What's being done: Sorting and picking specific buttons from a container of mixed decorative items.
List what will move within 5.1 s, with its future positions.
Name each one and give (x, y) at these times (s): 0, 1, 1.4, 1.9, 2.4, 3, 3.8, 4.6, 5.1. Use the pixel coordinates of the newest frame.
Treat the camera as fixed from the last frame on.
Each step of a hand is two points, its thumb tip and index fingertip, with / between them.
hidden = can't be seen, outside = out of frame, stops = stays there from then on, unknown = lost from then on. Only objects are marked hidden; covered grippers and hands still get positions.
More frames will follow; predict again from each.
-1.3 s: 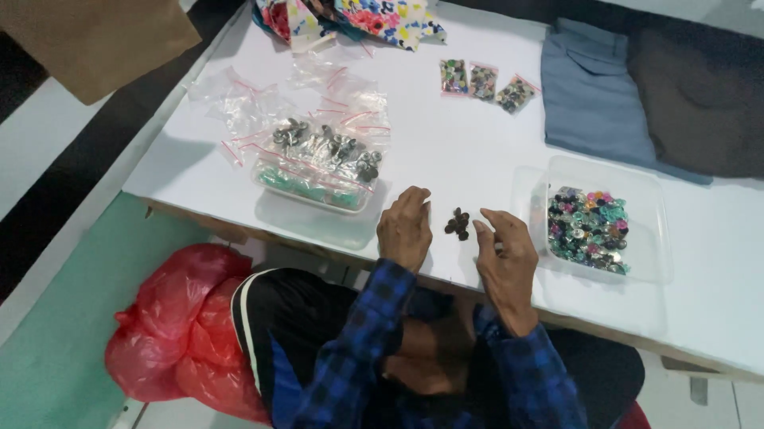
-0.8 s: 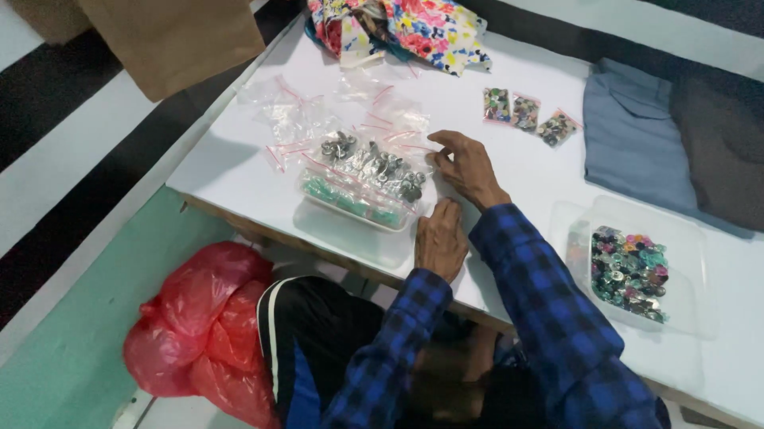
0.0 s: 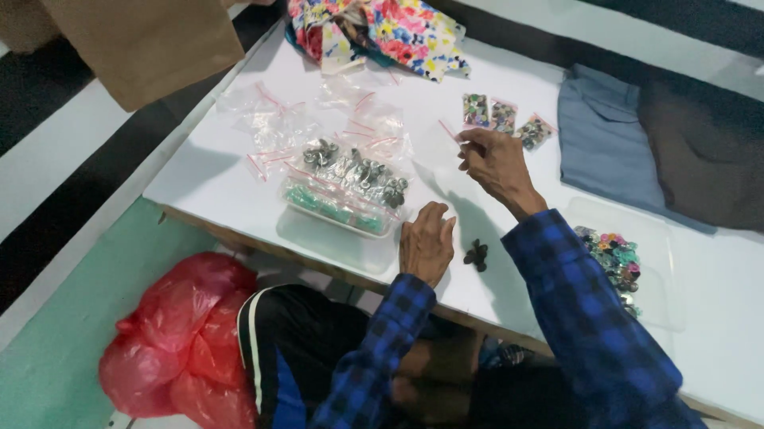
small clear zip bag with red seal: (439, 143) (552, 176) (526, 197) (513, 218) (507, 236) (488, 241) (468, 231) (471, 228) (456, 224)
pinch of dark brown buttons: hidden hidden hidden hidden hidden hidden (489, 248) (496, 225) (457, 224)
left hand: (454, 217)/(448, 208) (567, 184)/(556, 181) (521, 191)/(522, 188) (494, 203)/(517, 204) (493, 241)/(492, 236) (477, 237)/(471, 237) (459, 226)/(456, 222) (461, 227)/(459, 224) (444, 222)/(442, 220)
right hand: (465, 149)/(457, 140) (563, 191)/(557, 187) (540, 196)/(528, 199) (548, 226)/(523, 216) (527, 245)/(511, 243) (506, 252)/(490, 247) (502, 246)/(484, 243) (501, 225)/(491, 217) (502, 251)/(484, 244)

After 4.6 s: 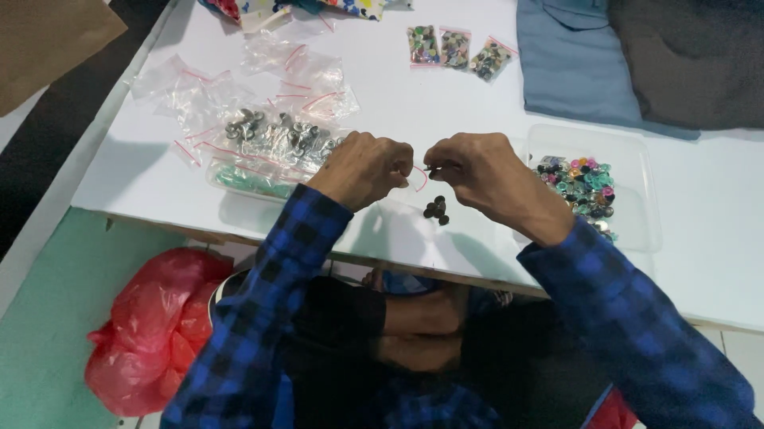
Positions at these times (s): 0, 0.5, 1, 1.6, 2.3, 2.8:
small clear zip bag with red seal: (413, 179) (396, 177) (401, 176) (406, 178) (392, 175) (396, 183)
pinch of dark brown buttons: (432, 172) (397, 177) (404, 176) hidden hidden hidden
pinch of dark brown buttons: (438, 203) (438, 203) (451, 189) (406, 179) hidden hidden
pinch of dark brown buttons: hidden hidden (425, 209) (425, 209) (423, 195) (409, 171)
left hand: (402, 179)/(399, 176) (383, 177)/(380, 175) (391, 176)/(387, 172) (394, 181)/(393, 175) (380, 175)/(382, 172) (396, 177)/(390, 174)
right hand: (437, 171)/(425, 163) (450, 199)/(431, 194) (456, 188)/(446, 186) (420, 166)/(412, 150) (433, 192)/(426, 189) (414, 166)/(403, 155)

